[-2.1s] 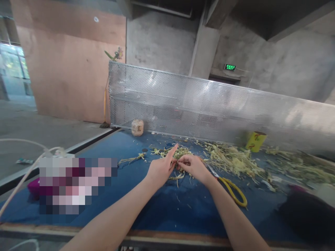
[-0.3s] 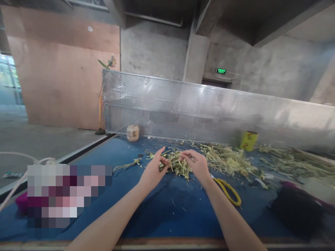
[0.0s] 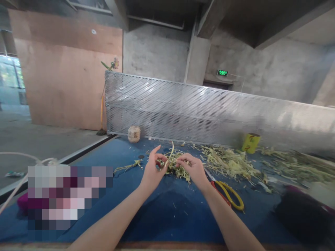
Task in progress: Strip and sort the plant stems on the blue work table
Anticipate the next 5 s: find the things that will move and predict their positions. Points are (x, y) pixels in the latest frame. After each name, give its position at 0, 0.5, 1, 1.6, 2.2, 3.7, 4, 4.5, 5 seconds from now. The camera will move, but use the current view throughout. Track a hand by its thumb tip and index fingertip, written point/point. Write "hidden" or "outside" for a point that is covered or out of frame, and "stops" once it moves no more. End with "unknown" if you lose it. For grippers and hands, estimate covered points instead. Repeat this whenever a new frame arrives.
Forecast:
pale green plant stem with curly strands: (170, 158) (173, 160) (169, 163) (172, 165) (170, 167) (174, 174) (173, 171) (169, 167) (169, 167)
left hand: (167, 163)/(161, 147) (169, 165)/(167, 150) (170, 166)/(165, 148) (173, 166)/(162, 144) (174, 169)/(162, 144) (175, 167)/(162, 154) (172, 163)/(161, 153) (170, 160)/(158, 151) (170, 163)/(155, 151)
right hand: (179, 160)/(177, 162) (177, 160)/(178, 163) (174, 163)/(174, 166) (176, 162)/(176, 165) (174, 165)/(175, 168) (175, 166)/(176, 170) (173, 165)/(170, 166) (172, 166)/(168, 162) (172, 167)/(167, 163)

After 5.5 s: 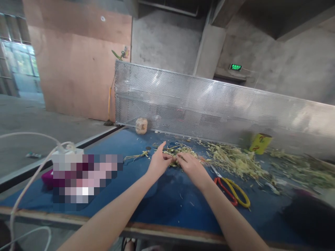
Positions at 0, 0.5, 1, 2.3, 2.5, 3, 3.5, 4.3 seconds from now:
pale green plant stem with curly strands: (174, 160) (173, 159) (169, 157) (158, 141) (157, 140) (157, 140) (163, 146) (169, 152)
left hand: (175, 159)/(166, 141) (175, 160)/(167, 148) (174, 157)/(167, 149) (156, 139)/(149, 135) (155, 139)/(148, 135) (158, 141)/(152, 132) (162, 146)/(162, 140) (167, 153)/(168, 152)
right hand: (180, 163)/(174, 159) (180, 161)/(175, 157) (193, 152)/(188, 150) (157, 161)/(158, 166) (156, 160)/(157, 165) (179, 140)/(176, 141) (170, 148)/(166, 147) (174, 148)/(172, 150)

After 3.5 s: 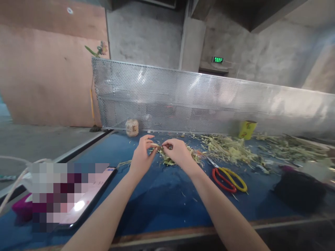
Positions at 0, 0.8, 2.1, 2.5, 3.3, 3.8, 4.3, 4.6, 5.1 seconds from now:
pale green plant stem with curly strands: (158, 146) (165, 152) (164, 152) (163, 152) (159, 152) (160, 152) (160, 150) (161, 150) (163, 150)
left hand: (157, 147)/(156, 141) (163, 153)/(164, 152) (162, 153)/(162, 148) (162, 153)/(161, 147) (161, 152)/(150, 147) (161, 152)/(150, 145) (162, 150)/(151, 145) (162, 151)/(151, 145) (164, 151)/(155, 142)
right hand: (165, 148)/(161, 147) (170, 147)/(167, 150) (169, 154)/(165, 152) (168, 152)/(163, 152) (162, 155)/(161, 157) (163, 155)/(160, 156) (163, 154)/(160, 149) (164, 152)/(162, 146) (167, 150)/(164, 148)

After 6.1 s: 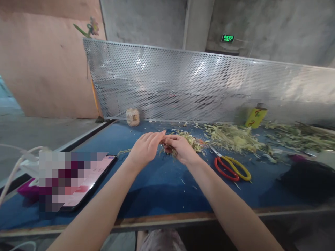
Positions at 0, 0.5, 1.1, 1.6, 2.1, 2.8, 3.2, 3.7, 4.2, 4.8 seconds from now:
pale green plant stem with curly strands: (166, 144) (164, 141) (161, 141) (163, 142) (179, 167) (175, 171) (176, 172) (174, 160) (169, 151) (170, 149)
left hand: (161, 140)/(165, 134) (159, 137)/(152, 125) (157, 136)/(150, 126) (158, 138)/(152, 129) (170, 147)/(159, 130) (171, 146)/(159, 122) (171, 146)/(148, 115) (166, 141)/(139, 114) (164, 137)/(136, 116) (167, 139)/(141, 116)
right hand: (162, 139)/(162, 139) (164, 135)/(164, 136) (163, 137)/(160, 135) (164, 139)/(164, 133) (172, 152)/(166, 144) (170, 153)/(169, 140) (170, 153)/(167, 138) (166, 147)/(163, 136) (164, 144)/(159, 135) (168, 141)/(161, 131)

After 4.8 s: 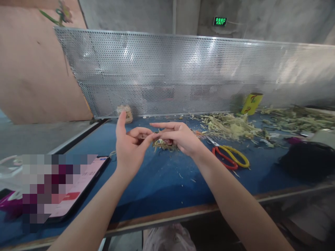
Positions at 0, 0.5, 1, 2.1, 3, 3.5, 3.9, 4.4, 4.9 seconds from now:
pale green plant stem with curly strands: (162, 144) (162, 144) (162, 142) (166, 144) (162, 158) (163, 160) (164, 160) (158, 163) (161, 165)
left hand: (157, 134)/(126, 111) (153, 132)/(119, 109) (152, 133)/(120, 107) (155, 140)/(146, 108) (145, 136)/(133, 106) (142, 139)/(124, 101) (143, 139)/(126, 102) (145, 139)/(127, 101) (147, 141)/(133, 105)
right hand: (160, 136)/(151, 126) (158, 134)/(154, 124) (158, 132)/(156, 123) (160, 133)/(161, 126) (155, 135)/(155, 116) (153, 138)/(155, 120) (155, 137)/(159, 123) (153, 143)/(158, 115) (158, 143)/(155, 132)

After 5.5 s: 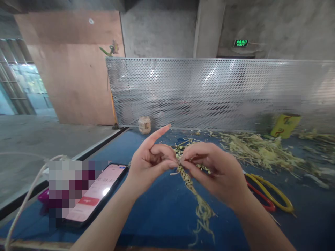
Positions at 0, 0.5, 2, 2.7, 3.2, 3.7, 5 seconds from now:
pale green plant stem with curly strands: (194, 191) (192, 202) (192, 196) (201, 192) (196, 193) (198, 192) (193, 196)
left hand: (176, 163)/(168, 126) (178, 169)/(175, 130) (176, 165)/(176, 141) (177, 164)/(174, 143) (175, 164)/(171, 147) (176, 164)/(169, 149) (180, 164)/(167, 124)
right hand: (187, 165)/(185, 160) (187, 169)/(187, 162) (191, 168)/(189, 154) (193, 164)/(190, 162) (192, 167)/(194, 163) (190, 164)/(188, 163) (199, 181)/(190, 186)

